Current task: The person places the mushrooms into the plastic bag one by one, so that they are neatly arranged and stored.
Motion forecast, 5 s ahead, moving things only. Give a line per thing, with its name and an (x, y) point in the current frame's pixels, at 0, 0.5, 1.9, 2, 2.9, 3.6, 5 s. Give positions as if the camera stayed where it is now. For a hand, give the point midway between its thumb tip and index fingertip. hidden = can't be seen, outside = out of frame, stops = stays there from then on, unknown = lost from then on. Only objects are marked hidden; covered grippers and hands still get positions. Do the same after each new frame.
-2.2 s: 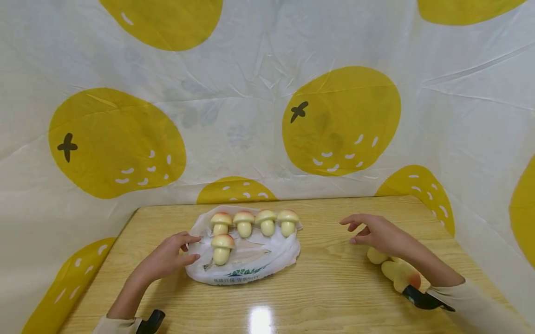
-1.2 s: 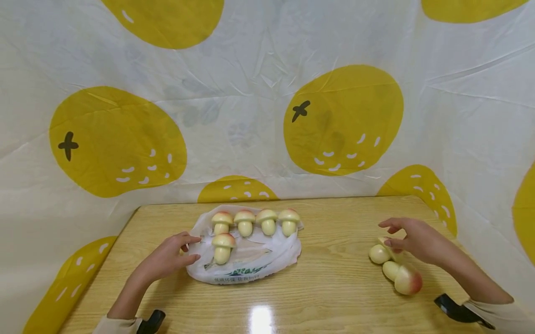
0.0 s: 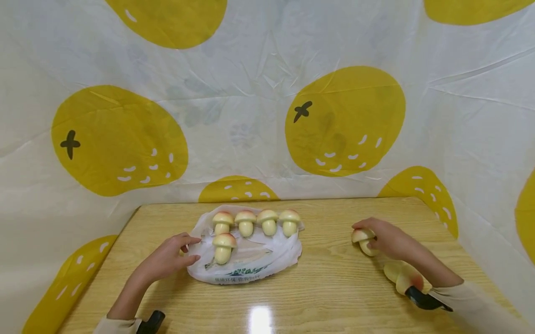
cream toy mushroom with red-tipped cap: (365, 240) (360, 239) (326, 222) (323, 222) (300, 222) (285, 225) (252, 245)
right hand: (368, 239) (359, 236) (327, 219) (325, 219) (302, 220) (285, 224) (252, 242)

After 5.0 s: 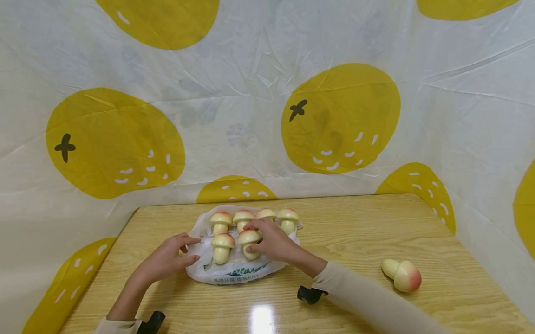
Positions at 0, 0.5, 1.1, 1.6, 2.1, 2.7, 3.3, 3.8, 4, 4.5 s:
cream toy mushroom with red-tipped cap: (402, 275) (402, 275) (402, 275) (402, 275) (402, 275) (402, 275) (402, 275) (402, 275) (400, 279) (397, 262)
right hand: (250, 241) (249, 241) (268, 235) (299, 228) (322, 232) (349, 240) (375, 250) (389, 256) (391, 257) (389, 262)

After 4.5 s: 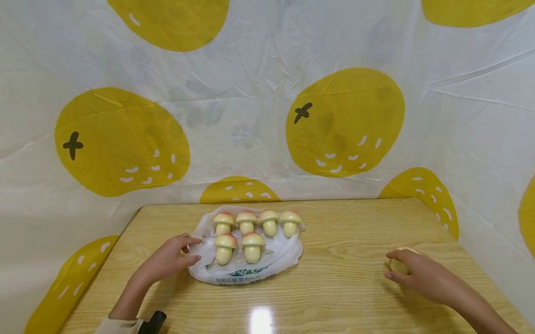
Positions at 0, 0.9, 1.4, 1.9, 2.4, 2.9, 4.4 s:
cream toy mushroom with red-tipped cap: (402, 263) (400, 256) (393, 250) (376, 242) (351, 233) (325, 226) (276, 233)
right hand: (392, 266) (405, 249) (394, 245) (375, 237) (351, 229) (326, 222) (277, 232)

